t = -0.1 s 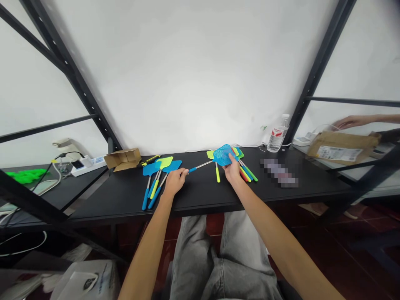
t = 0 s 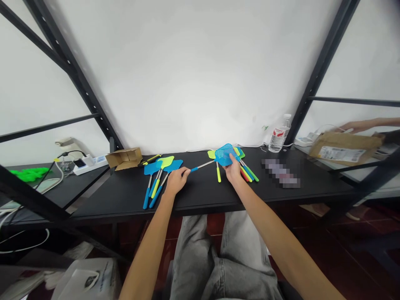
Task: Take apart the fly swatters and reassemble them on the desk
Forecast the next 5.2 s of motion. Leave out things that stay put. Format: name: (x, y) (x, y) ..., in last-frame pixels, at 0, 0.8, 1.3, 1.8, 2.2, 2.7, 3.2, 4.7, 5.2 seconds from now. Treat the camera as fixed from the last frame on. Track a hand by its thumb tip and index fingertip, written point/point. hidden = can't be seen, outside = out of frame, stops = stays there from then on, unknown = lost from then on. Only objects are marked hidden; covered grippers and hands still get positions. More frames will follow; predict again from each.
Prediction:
blue fly swatter: (211, 162) (211, 162) (213, 162) (214, 161) (212, 161) (217, 158) (219, 158) (220, 163) (220, 163)
blue fly swatter: (164, 180) (164, 180) (164, 180) (164, 180) (164, 180) (164, 180) (164, 180) (186, 171) (197, 168)
left hand: (189, 170)/(190, 173) (191, 171)/(190, 175) (189, 170)/(190, 177) (191, 171)/(190, 176) (190, 171)/(190, 178) (200, 174)/(200, 176) (202, 176)/(200, 178) (192, 170)/(191, 167) (199, 171)/(198, 165)
right hand: (230, 152)/(229, 155) (218, 157)/(216, 159) (221, 155)/(219, 157) (222, 155)/(220, 156) (220, 156)/(217, 159) (210, 163)/(209, 163) (219, 160)/(219, 158) (212, 163)/(210, 162) (203, 166)/(201, 162)

